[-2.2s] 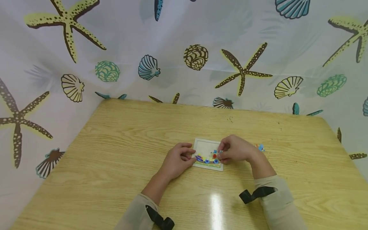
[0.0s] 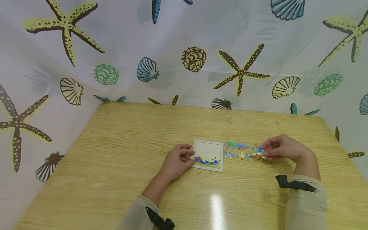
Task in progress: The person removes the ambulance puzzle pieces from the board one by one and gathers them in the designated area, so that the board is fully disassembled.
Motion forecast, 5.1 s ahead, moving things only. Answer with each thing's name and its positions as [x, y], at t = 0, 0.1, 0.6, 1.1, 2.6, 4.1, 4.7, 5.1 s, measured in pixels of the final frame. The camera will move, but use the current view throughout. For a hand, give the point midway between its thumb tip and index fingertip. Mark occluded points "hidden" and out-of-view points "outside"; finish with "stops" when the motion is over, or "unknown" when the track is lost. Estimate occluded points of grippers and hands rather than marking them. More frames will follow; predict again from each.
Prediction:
purple and yellow corner puzzle piece: [198, 160] [198, 160] [198, 160] [198, 160] [198, 160] [198, 158] [204, 157] [211, 158]
right hand: [244, 148] [245, 149] [246, 151] [241, 139] [203, 147] [186, 154] [191, 149] [200, 150]

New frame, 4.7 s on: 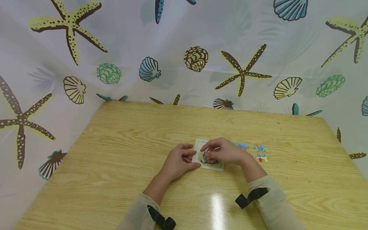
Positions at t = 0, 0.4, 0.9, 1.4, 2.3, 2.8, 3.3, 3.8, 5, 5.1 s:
purple and yellow corner puzzle piece: [205, 157] [213, 158] [225, 159] [230, 165] stops
edge puzzle piece with blue wheel and purple tab: [207, 162] [207, 162] [207, 162] [207, 162] [207, 162] [207, 162] [207, 162] [207, 161] [228, 154] [230, 155]
right hand: [193, 149] [201, 150] [212, 152] [216, 157] [204, 150] [199, 155] [198, 158] [199, 156] [217, 149] [219, 149]

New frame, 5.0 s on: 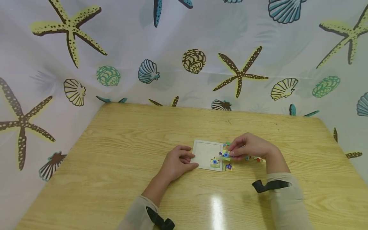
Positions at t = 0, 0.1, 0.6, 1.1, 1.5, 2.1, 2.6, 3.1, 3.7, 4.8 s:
edge puzzle piece with blue wheel and purple tab: [226, 155] [228, 155] [239, 160] [243, 166] stops
pale corner puzzle piece with blue wheel: [215, 162] [215, 162] [215, 162] [215, 162] [215, 162] [215, 162] [215, 162] [215, 162] [216, 163] [229, 157]
right hand: [215, 150] [217, 149] [227, 154] [230, 158] [229, 153] [217, 149] [207, 152] [203, 155] [203, 160] [216, 151]

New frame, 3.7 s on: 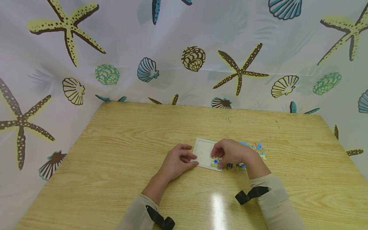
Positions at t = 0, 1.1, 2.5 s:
pale corner puzzle piece with blue wheel: [216, 162] [229, 155] [258, 162]
right hand: [203, 158] [216, 149] [243, 153]

